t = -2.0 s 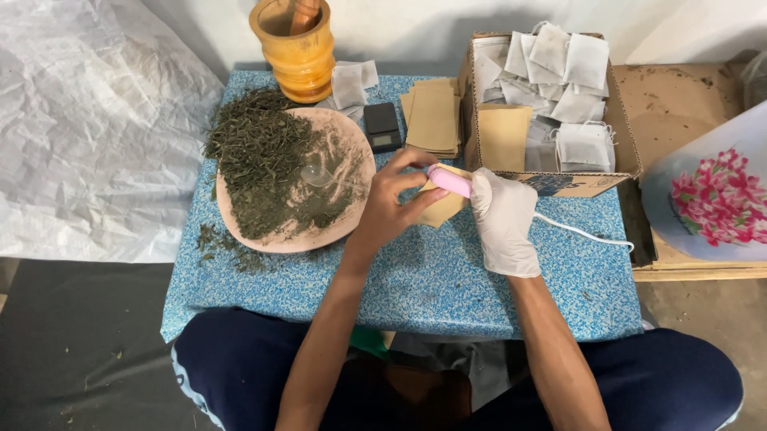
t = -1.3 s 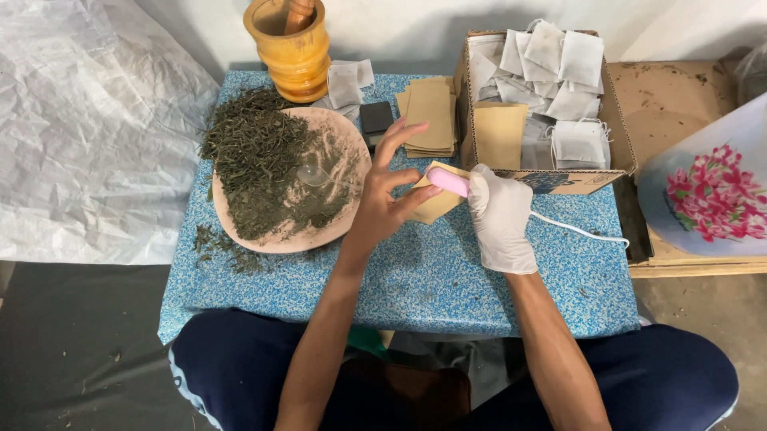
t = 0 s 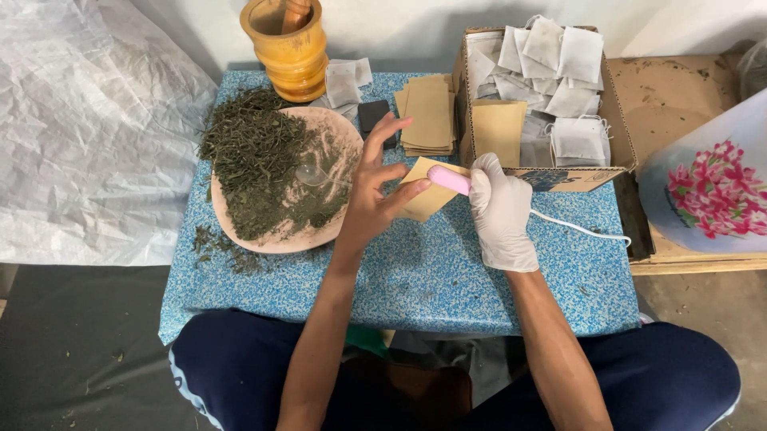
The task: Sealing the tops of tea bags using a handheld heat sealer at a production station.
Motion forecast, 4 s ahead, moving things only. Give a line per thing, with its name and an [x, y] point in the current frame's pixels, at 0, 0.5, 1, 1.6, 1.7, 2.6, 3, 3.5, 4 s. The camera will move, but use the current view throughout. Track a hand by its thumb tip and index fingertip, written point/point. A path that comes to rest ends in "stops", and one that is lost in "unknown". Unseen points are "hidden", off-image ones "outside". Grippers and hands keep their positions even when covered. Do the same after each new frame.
brown paper pouch: [425, 193] [424, 190] [419, 187] [412, 184] [412, 185] [406, 182] [381, 169] [409, 180] [419, 195]
pink handheld heat sealer: [452, 181] [453, 180] [455, 180] [456, 179] [457, 180] [461, 180] [475, 174] [468, 170] [487, 173]
left hand: [432, 183]/[413, 194] [426, 180]/[412, 191] [420, 176]/[406, 190] [411, 169]/[398, 186] [410, 169]/[395, 186] [401, 164]/[389, 182] [372, 159]/[383, 155] [400, 161]/[405, 179] [412, 161]/[428, 161]
right hand: [474, 174]/[476, 175] [474, 173]/[477, 174] [479, 171]/[477, 177] [481, 172]/[477, 180] [481, 171]/[478, 179] [485, 171]/[480, 181] [502, 168]/[489, 182] [477, 172]/[466, 167] [444, 204]/[485, 144]

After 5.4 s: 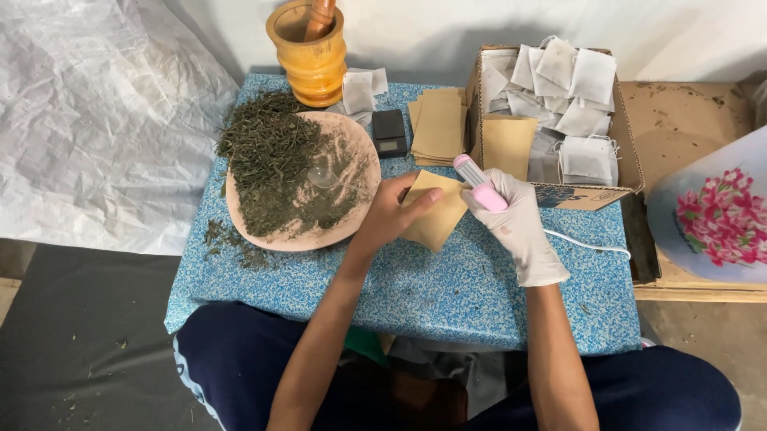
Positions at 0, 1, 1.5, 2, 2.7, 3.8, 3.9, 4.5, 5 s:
brown paper pouch: [433, 211] [446, 212] [432, 191] [424, 185] [436, 200] [435, 214] [436, 215] [428, 224] [427, 231]
pink handheld heat sealer: [482, 187] [489, 181] [494, 175] [490, 168] [474, 179] [457, 190] [458, 191] [459, 194] [446, 203]
left hand: [445, 194]/[441, 199] [459, 206]/[446, 211] [449, 189]/[432, 207] [431, 175]/[424, 199] [445, 180]/[435, 203] [453, 185]/[437, 200] [452, 185]/[436, 202] [443, 197]/[445, 200] [450, 205]/[431, 215]
right hand: [462, 196]/[471, 195] [474, 189]/[478, 190] [481, 178]/[481, 174] [479, 181]/[492, 164] [450, 196]/[476, 166] [438, 211]/[462, 196] [438, 208]/[462, 196] [445, 209]/[464, 199] [439, 216]/[455, 210]

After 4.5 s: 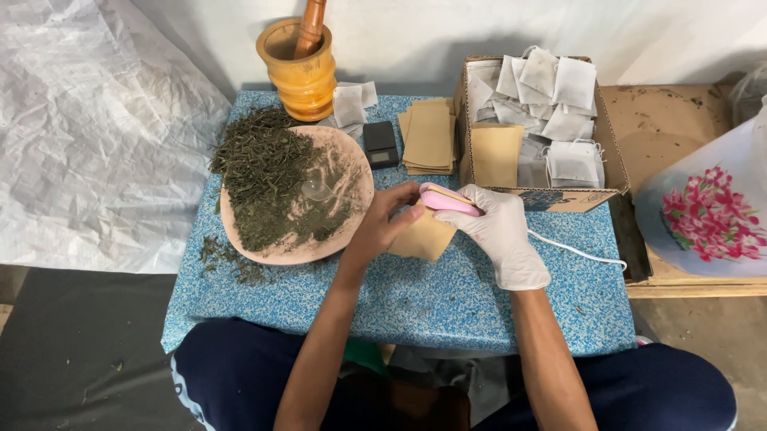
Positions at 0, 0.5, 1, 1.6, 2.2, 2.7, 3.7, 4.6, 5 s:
brown paper pouch: [421, 232] [420, 239] [422, 234] [429, 233] [428, 233] [430, 228] [433, 217] stops
pink handheld heat sealer: [451, 201] [438, 211] [436, 211] [435, 210] [435, 212] [436, 206] [443, 201] stops
left hand: [434, 205]/[436, 208] [442, 213]/[424, 223] [442, 204]/[423, 225] [441, 199]/[419, 224] [442, 203]/[417, 225] [450, 215]/[426, 219] [438, 208]/[418, 212] [433, 205]/[411, 211] [432, 204]/[410, 210]
right hand: [437, 217]/[455, 206] [432, 224]/[447, 217] [450, 210]/[455, 210] [451, 188]/[460, 213] [447, 194]/[452, 210] [451, 196]/[465, 215] [458, 195]/[472, 215] stops

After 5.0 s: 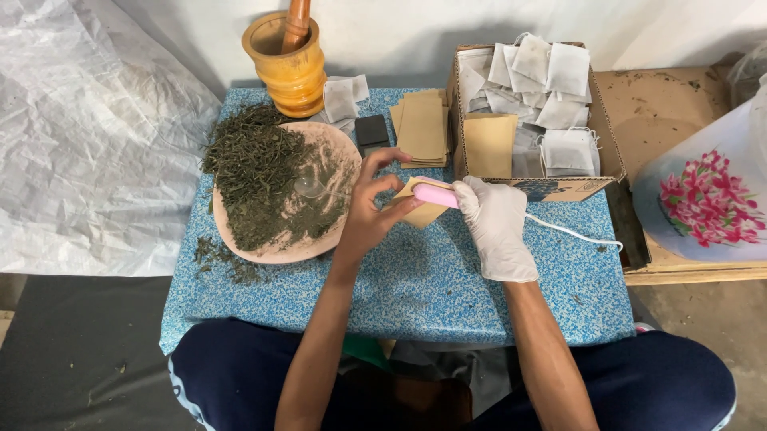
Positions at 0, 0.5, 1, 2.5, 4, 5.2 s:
brown paper pouch: [421, 207] [418, 205] [414, 202] [406, 199] [401, 197] [394, 195]
left hand: [424, 197]/[402, 204] [423, 195]/[399, 203] [419, 193]/[398, 202] [413, 191]/[397, 198] [405, 184]/[387, 194] [390, 179]/[374, 193]

